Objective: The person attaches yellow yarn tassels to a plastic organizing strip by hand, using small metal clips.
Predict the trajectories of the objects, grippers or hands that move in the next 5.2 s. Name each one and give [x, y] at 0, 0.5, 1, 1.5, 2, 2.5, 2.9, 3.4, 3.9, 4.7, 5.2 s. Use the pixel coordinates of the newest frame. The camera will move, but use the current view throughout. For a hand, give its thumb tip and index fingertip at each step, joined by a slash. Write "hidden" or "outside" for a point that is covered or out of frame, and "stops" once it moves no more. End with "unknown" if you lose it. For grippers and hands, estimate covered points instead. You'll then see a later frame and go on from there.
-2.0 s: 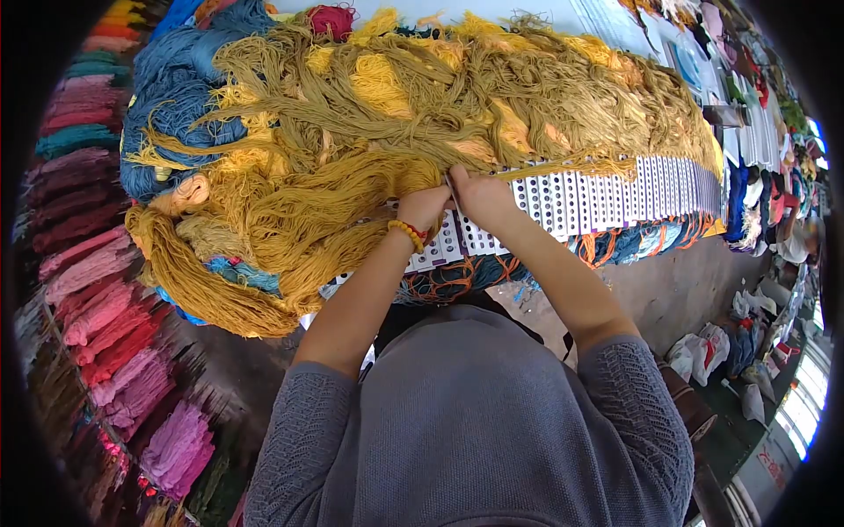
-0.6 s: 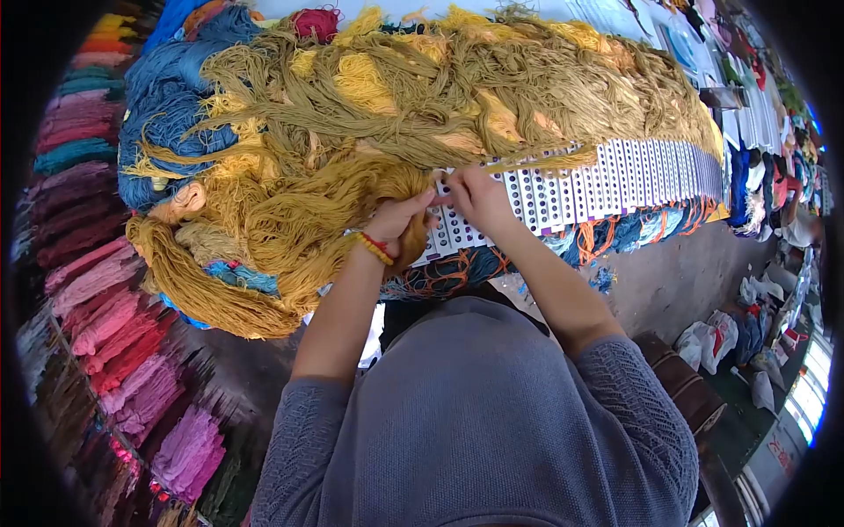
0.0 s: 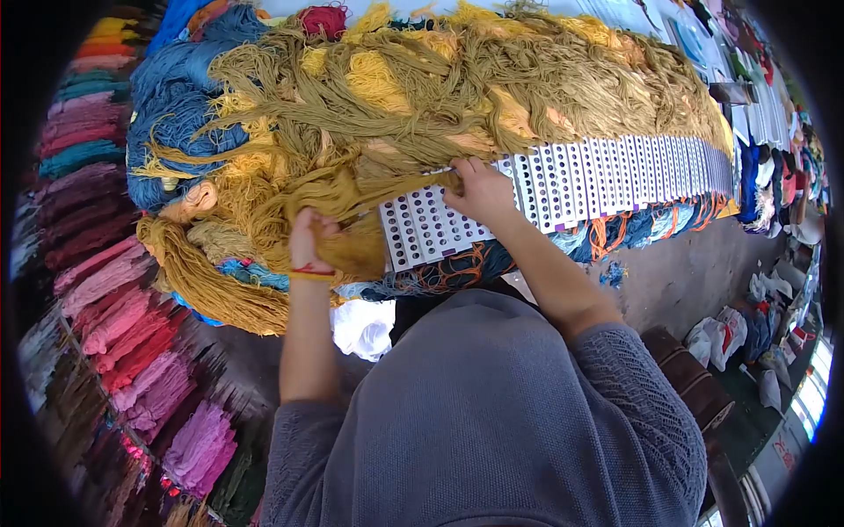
large mustard-yellow yarn bundle: [323, 217] [160, 228] [436, 226] [433, 245] [439, 253] [447, 253] [437, 265] [426, 261] [416, 271] [414, 253] [413, 247]
thin mustard-yellow yarn tassel: [415, 183] [374, 189] hidden hidden hidden hidden hidden hidden hidden hidden hidden
left hand: [314, 207]/[315, 214] [86, 179]/[104, 170] [458, 147]/[521, 159] [457, 186]/[509, 179] [452, 202]/[508, 201] [473, 213]/[525, 196] [459, 216]/[517, 203] [448, 228]/[502, 206] [435, 232]/[480, 227] [467, 255]/[483, 210] [474, 263]/[469, 200]
right hand: [450, 188]/[459, 167] [454, 187]/[463, 166] [496, 196]/[487, 190] [517, 205]/[505, 205] [567, 215]/[545, 237] [498, 241]/[493, 237] [514, 242]/[507, 246] [487, 260]/[484, 258] [584, 248]/[559, 252] [485, 259]/[485, 262] [485, 255]/[485, 262]

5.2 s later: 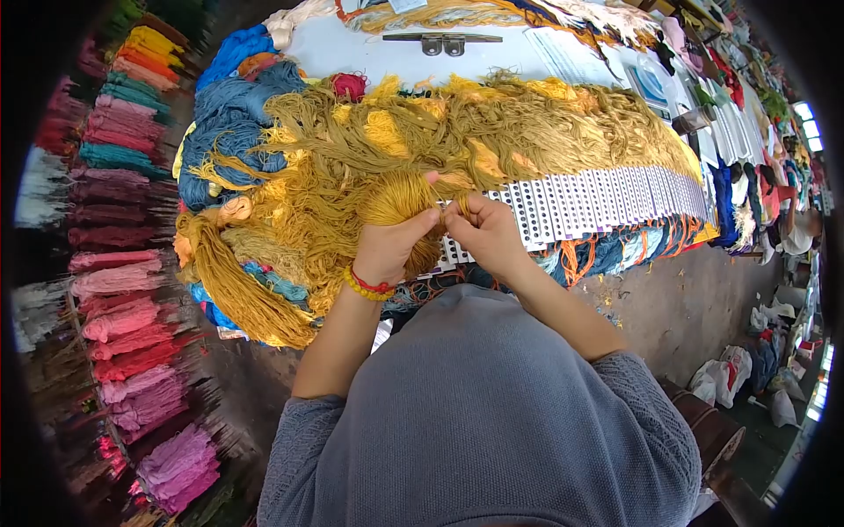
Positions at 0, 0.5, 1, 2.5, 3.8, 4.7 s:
large mustard-yellow yarn bundle: [398, 208] [392, 210] [390, 214] [316, 193] [363, 214] [371, 208]
thin mustard-yellow yarn tassel: hidden hidden hidden [563, 153] [533, 180] [517, 180]
left hand: [435, 213]/[432, 179] [426, 211]/[430, 183] [416, 204]/[433, 202] [374, 177]/[376, 183] [447, 206]/[448, 218] [441, 202]/[451, 202]
right hand: [446, 219]/[447, 225] [447, 210]/[444, 222] [467, 206]/[456, 214] [534, 172]/[531, 173] [456, 202]/[462, 199] [462, 206]/[465, 201]

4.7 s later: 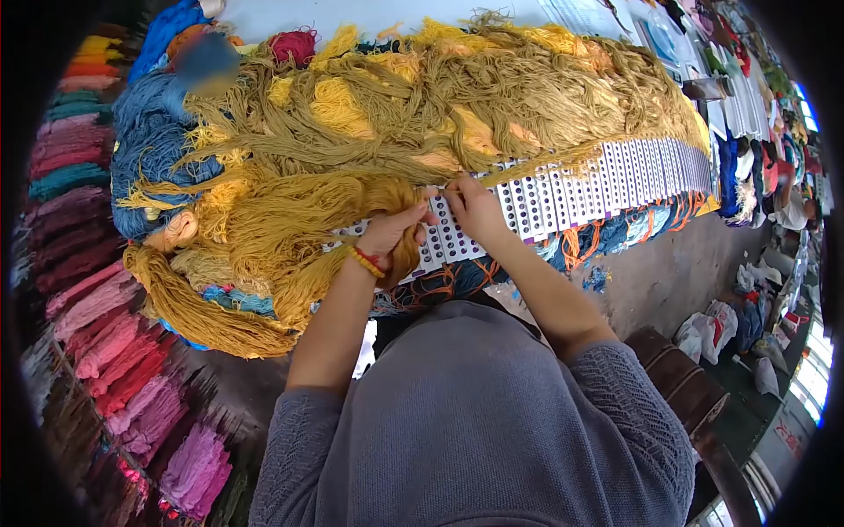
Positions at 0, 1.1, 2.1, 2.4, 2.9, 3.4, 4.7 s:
large mustard-yellow yarn bundle: [332, 217] [128, 248] [442, 194] [502, 172] [490, 184] [472, 194] [371, 254]
thin mustard-yellow yarn tassel: [521, 170] [372, 206] hidden hidden hidden hidden hidden
right hand: [448, 199]/[452, 191] [447, 146]/[446, 123] [507, 204]/[500, 201] [550, 185]/[542, 182] [531, 206]/[530, 213] [527, 193]/[523, 198] [462, 274]/[457, 261]

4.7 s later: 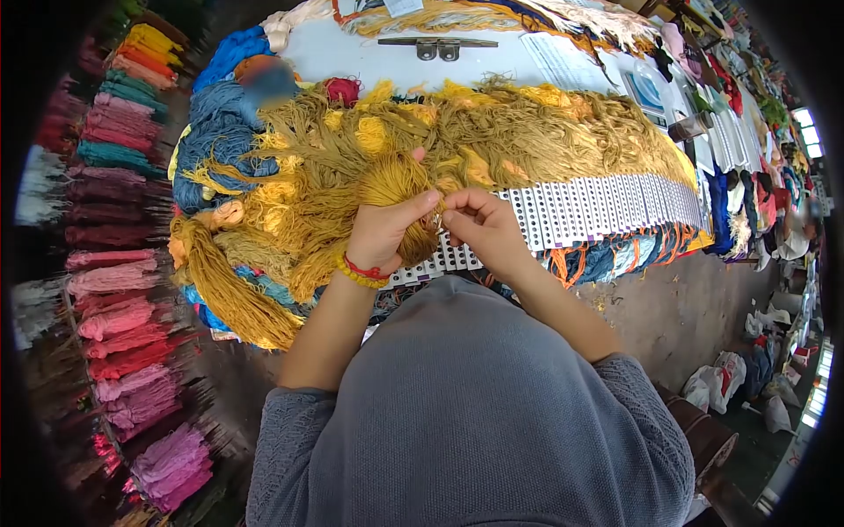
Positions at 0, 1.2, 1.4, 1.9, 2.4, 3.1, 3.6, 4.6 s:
large mustard-yellow yarn bundle: [389, 195] [399, 215] [399, 219] [402, 219] [401, 214] [395, 207] [396, 207] [336, 216]
left hand: [434, 194]/[422, 155] [428, 212]/[448, 204] [416, 193]/[448, 198] [421, 193]/[452, 193] [429, 210]/[442, 202] [420, 201]/[438, 189] [427, 209]/[433, 183] [270, 201]/[268, 209]
right hand: [445, 215]/[443, 209] [506, 198]/[480, 200] [478, 209]/[463, 206] [450, 233]/[448, 233] [486, 213]/[472, 217] [445, 221]/[441, 222] [445, 221]/[442, 223] [558, 155]/[559, 163]

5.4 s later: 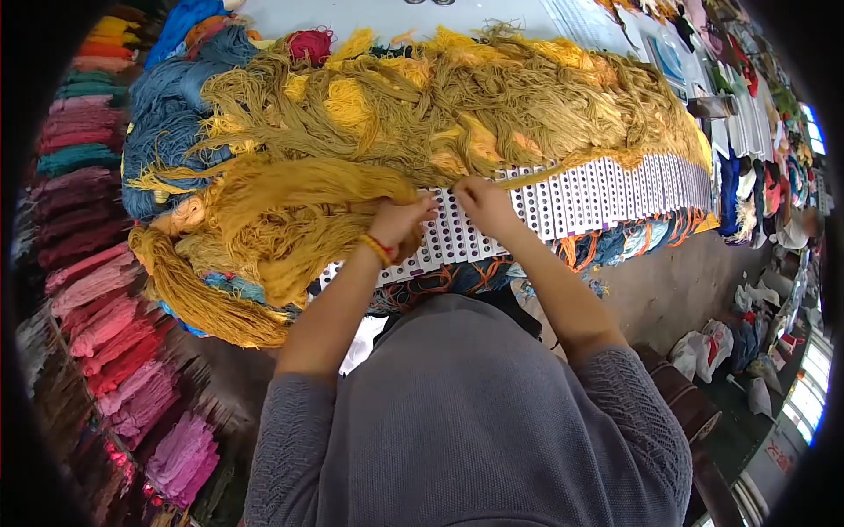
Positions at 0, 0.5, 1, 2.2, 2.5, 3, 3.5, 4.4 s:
large mustard-yellow yarn bundle: [323, 204] [334, 212] [338, 208] [345, 208] [329, 213] [246, 229] [383, 255] [368, 267]
thin mustard-yellow yarn tassel: [541, 175] [526, 175] [529, 176] [530, 176] [510, 182] [377, 201] hidden hidden
left hand: [428, 198]/[430, 197] [447, 200]/[447, 204] [448, 197]/[449, 204] [425, 198]/[436, 197] [367, 204]/[371, 208] [225, 171]/[253, 184] [403, 195]/[461, 201] [428, 263]/[432, 213]
right hand: [464, 192]/[464, 189] [459, 201]/[464, 195] [454, 194]/[462, 188] [449, 211]/[458, 196] [448, 209]/[458, 195] [441, 209]/[450, 195] [446, 231]/[439, 231] [454, 265]/[450, 262]

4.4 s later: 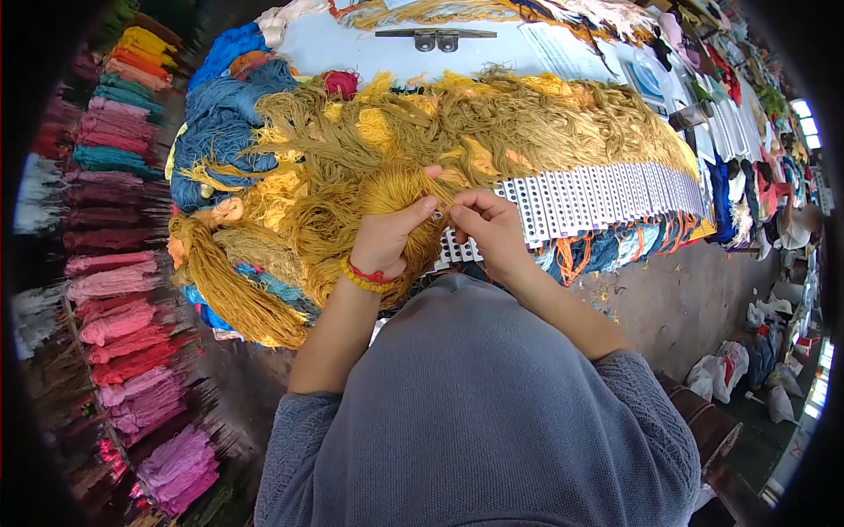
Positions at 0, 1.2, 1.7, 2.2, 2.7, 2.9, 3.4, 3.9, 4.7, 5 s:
large mustard-yellow yarn bundle: [390, 208] [393, 205] [393, 206] [395, 210] [394, 211] [392, 204] [355, 217] [211, 216] [352, 151] [352, 163]
thin mustard-yellow yarn tassel: hidden hidden hidden hidden hidden hidden [465, 160] [654, 179] [554, 177] [547, 175]
left hand: [433, 200]/[435, 171] [437, 200]/[438, 170] [422, 198]/[437, 181] [407, 177]/[449, 178] [402, 176]/[444, 176] [421, 190]/[440, 181] [302, 187]/[297, 195] [124, 154]/[130, 159] [374, 121]/[368, 124] [427, 175]/[431, 180]
right hand: [453, 209]/[450, 210] [446, 210]/[447, 213] [461, 202]/[456, 200] [447, 197]/[443, 194] [443, 202]/[439, 203] [459, 200]/[454, 204] [526, 138]/[524, 144] [736, 173]/[727, 172] [482, 193]/[484, 197] [478, 198]/[478, 198]

